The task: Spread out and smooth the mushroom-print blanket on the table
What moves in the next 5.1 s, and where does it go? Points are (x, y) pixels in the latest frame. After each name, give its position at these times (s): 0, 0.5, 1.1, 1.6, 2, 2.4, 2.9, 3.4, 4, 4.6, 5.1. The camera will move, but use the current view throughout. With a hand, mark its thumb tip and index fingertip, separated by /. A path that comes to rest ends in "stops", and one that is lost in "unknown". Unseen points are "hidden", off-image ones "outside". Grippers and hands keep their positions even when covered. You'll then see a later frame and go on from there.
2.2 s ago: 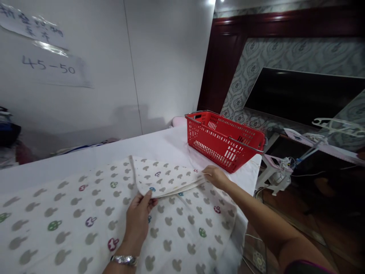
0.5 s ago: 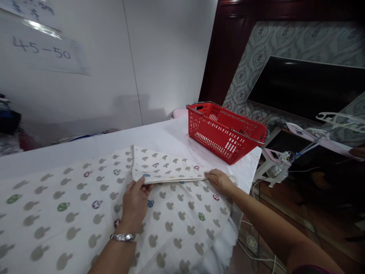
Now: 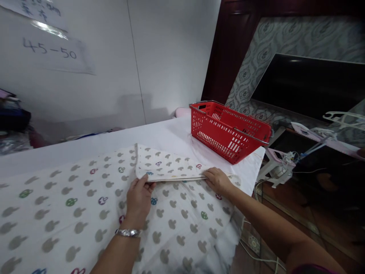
white mushroom-print blanket: (102, 199) (98, 201) (96, 204) (95, 207) (93, 209) (91, 212) (90, 212) (91, 212) (88, 224) (90, 224) (97, 215)
left hand: (149, 175)/(146, 176) (149, 176)/(147, 178) (148, 176)/(145, 177) (147, 176)/(145, 178) (146, 177)/(145, 178) (145, 177)/(144, 178) (145, 177)/(145, 178) (146, 176)/(145, 177) (132, 191)/(133, 176) (161, 198)/(164, 194) (160, 196)/(162, 193)
right hand: (206, 180)/(203, 177) (194, 179)/(194, 181) (197, 183)/(197, 186) (195, 184)/(194, 186) (186, 187)/(183, 185) (180, 184)/(177, 186) (180, 184)/(179, 185) (180, 185)/(179, 187) (172, 195)/(168, 196) (172, 194)/(169, 193) (234, 187)/(228, 185)

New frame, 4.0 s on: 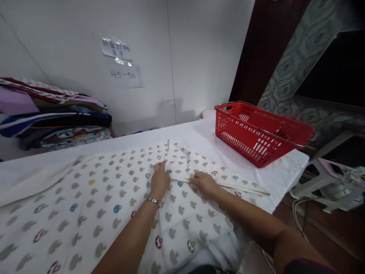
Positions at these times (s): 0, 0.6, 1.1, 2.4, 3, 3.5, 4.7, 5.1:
white mushroom-print blanket: (140, 186) (142, 186) (145, 181) (143, 183) (143, 184) (142, 185) (143, 171) (154, 163)
left hand: (166, 171)/(166, 161) (185, 181)/(188, 179) (184, 179)/(187, 179) (184, 179)/(186, 178) (183, 180)/(186, 179) (183, 181)/(186, 180) (193, 141)/(195, 142) (198, 131)/(199, 130)
right hand: (194, 181)/(191, 182) (194, 180)/(192, 180) (255, 188)/(248, 184) (241, 188)/(237, 185) (234, 189)/(230, 187) (221, 185)/(217, 183) (245, 179)/(241, 177) (257, 176)/(254, 181)

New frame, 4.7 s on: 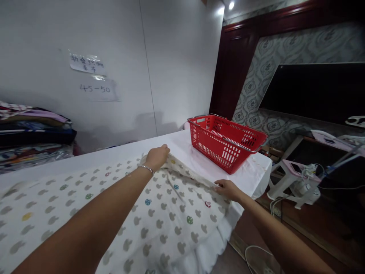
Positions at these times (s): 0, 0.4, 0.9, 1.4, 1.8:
white mushroom-print blanket: (100, 194) (114, 183) (128, 181) (129, 186) (128, 194)
left hand: (163, 155)/(166, 156) (169, 145)/(171, 143) (186, 148)/(189, 140) (189, 176)/(191, 171) (187, 194)/(189, 188)
right hand: (216, 189)/(214, 187) (225, 184)/(224, 190) (229, 184)/(232, 187) stops

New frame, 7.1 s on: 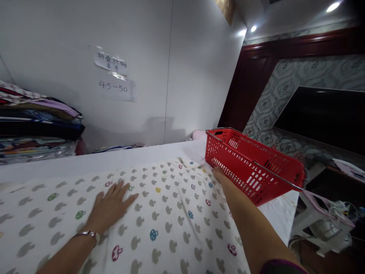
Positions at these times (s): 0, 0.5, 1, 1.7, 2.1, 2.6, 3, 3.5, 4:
white mushroom-print blanket: (128, 221) (129, 223) (131, 226) (132, 224) (133, 226) (123, 215) (122, 214) (122, 213) (124, 218)
left hand: (131, 198)/(130, 187) (143, 197)/(138, 186) (145, 200)/(140, 188) (145, 201)/(142, 190) (144, 200)/(135, 190) (132, 185)/(127, 176) (132, 185)/(124, 176) (129, 187)/(121, 177) (132, 206)/(129, 190)
right hand: (209, 169)/(211, 168) (209, 169)/(211, 171) (207, 170)/(208, 171) (202, 164)/(204, 164) (197, 162)/(199, 162) (196, 158)/(197, 161) (191, 158)/(193, 156) (170, 164)/(173, 159) (190, 185)/(190, 175)

